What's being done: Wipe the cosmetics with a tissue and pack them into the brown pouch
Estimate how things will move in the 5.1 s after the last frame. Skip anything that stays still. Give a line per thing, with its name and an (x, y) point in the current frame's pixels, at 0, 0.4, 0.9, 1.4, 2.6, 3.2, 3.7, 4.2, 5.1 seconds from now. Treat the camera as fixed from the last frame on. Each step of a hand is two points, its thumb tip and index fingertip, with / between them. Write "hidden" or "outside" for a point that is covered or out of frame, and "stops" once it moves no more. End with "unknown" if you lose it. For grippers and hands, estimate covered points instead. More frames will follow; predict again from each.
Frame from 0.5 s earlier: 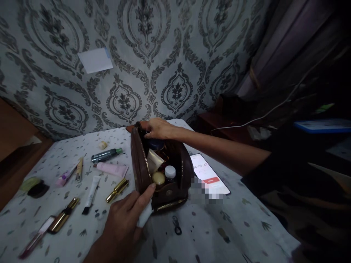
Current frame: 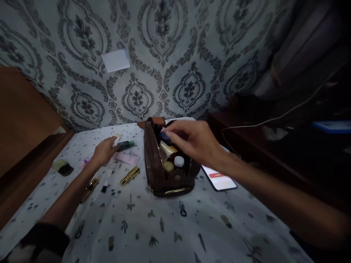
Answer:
white tissue: (116, 142) (121, 143) (108, 190) (124, 186) (99, 201) (99, 199) (110, 196) (113, 202) (102, 211)
green bottle: (126, 145) (126, 145) (104, 180) (104, 185) (77, 232) (76, 226) (93, 213) (89, 189) (72, 214)
left hand: (119, 145)/(118, 145) (123, 147)/(124, 143) (120, 164)/(120, 158) (126, 193)/(129, 174) (94, 177)/(104, 174) (86, 176)/(106, 175) (110, 182)/(119, 185) (113, 188)/(126, 186) (90, 174)/(111, 182)
right hand: (167, 133)/(164, 138) (154, 205)/(148, 208) (123, 186)/(123, 173) (123, 192)/(120, 185) (110, 204)/(112, 210) (106, 212)/(115, 204) (108, 211)/(116, 198) (113, 202)/(118, 196) (104, 213)/(109, 211)

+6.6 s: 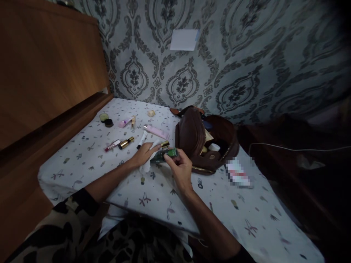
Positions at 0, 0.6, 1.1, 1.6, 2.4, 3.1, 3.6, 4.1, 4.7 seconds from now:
white tissue: (145, 162) (152, 165) (145, 166) (169, 171) (198, 156) (197, 158) (183, 161) (167, 165) (161, 134)
green bottle: (164, 156) (169, 156) (179, 156) (236, 157) (238, 115) (207, 121) stops
left hand: (163, 145)/(154, 154) (166, 159)/(169, 155) (160, 162)/(158, 163) (183, 144)/(181, 152) (191, 153)/(205, 146) (187, 155)/(207, 145) (174, 160)/(192, 147) (165, 167)/(172, 157) (160, 131)/(165, 123)
right hand: (164, 155)/(167, 153) (165, 155)/(165, 152) (188, 155)/(185, 152) (261, 164)/(251, 156) (243, 113)/(240, 110) (206, 125)/(202, 122) (229, 124)/(220, 123) (217, 131)/(210, 131) (163, 162)/(158, 160)

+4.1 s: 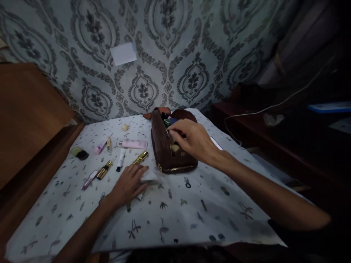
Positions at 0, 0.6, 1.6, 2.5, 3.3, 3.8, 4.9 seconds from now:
white tissue: (147, 180) (133, 148) (128, 151) (127, 147) (137, 173) (137, 160) (130, 163)
large pink tube: (134, 145) (134, 145) (136, 139) (128, 135) (142, 172) (139, 192) (135, 178)
left hand: (145, 183)/(148, 168) (130, 146)/(134, 137) (130, 146)/(131, 140) (126, 145)/(124, 139) (136, 176)/(137, 160) (138, 161)/(137, 161) (127, 161)/(136, 161)
right hand: (171, 132)/(166, 133) (139, 179)/(135, 179) (143, 178)/(139, 178) (141, 172)/(137, 168) (146, 161)/(137, 162) (129, 184)/(130, 179) (135, 175)/(136, 172)

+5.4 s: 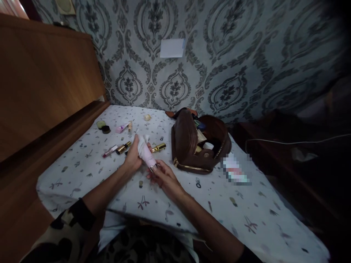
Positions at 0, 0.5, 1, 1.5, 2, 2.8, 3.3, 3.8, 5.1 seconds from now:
white tissue: (142, 147) (155, 157) (147, 151) (153, 166) (176, 181) (212, 137) (205, 142) hidden (184, 132)
large pink tube: (148, 156) (153, 146) (151, 149) (167, 169) (185, 186) (299, 158) (284, 138) (251, 125) (213, 109)
left hand: (137, 133)/(146, 140) (162, 153)/(163, 156) (150, 140)/(153, 155) (161, 156)/(159, 160) (191, 186)/(188, 179) (212, 139)/(220, 138) (201, 136)/(202, 141) unknown
right hand: (152, 166)/(150, 163) (159, 160)/(154, 164) (161, 157)/(161, 153) (181, 153)/(178, 161) (203, 173)/(198, 178) (345, 158)/(335, 163) (321, 134)/(315, 142) (277, 118)/(270, 128) (229, 101)/(227, 105)

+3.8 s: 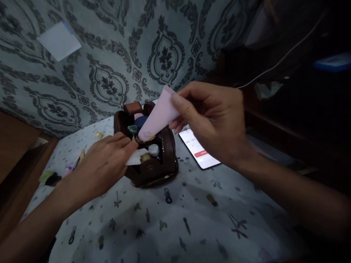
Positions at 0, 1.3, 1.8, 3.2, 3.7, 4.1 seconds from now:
white tissue: hidden (102, 159) (103, 159) (100, 186) (100, 138) (108, 135)
large pink tube: (159, 115) (128, 106) (132, 123) stops
right hand: (168, 96)/(171, 114) (128, 90)/(129, 98) (133, 119)/(137, 125) (106, 202)/(102, 202) (109, 194)/(100, 195) (110, 194)/(100, 196)

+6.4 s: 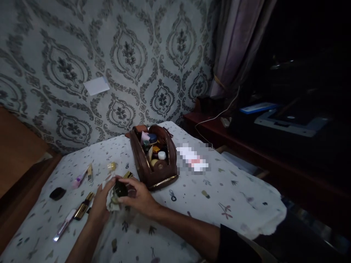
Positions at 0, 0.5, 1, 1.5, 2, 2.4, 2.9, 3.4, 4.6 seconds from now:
white tissue: (112, 200) (116, 203) (113, 207) (120, 195) (115, 202) (116, 202) (118, 202) (119, 203) (118, 195)
round green jar: (120, 191) (121, 193) (119, 197) (127, 198) (123, 183) (154, 150) (152, 152) (151, 151) (144, 160)
left hand: (116, 178)/(119, 177) (119, 191)/(118, 184) (116, 181)/(119, 185) (123, 189)/(127, 183) (115, 180)/(122, 184) (119, 181)/(125, 187) (122, 183)/(128, 190) (124, 184)/(129, 191) (120, 183)/(124, 188)
right hand: (116, 201)/(116, 181) (116, 206)/(114, 183) (114, 210)/(115, 186) (124, 203)/(120, 194) (116, 194)/(119, 174) (155, 155)/(154, 146) (152, 157)/(151, 146) (148, 156)/(150, 146) (120, 196)/(118, 198)

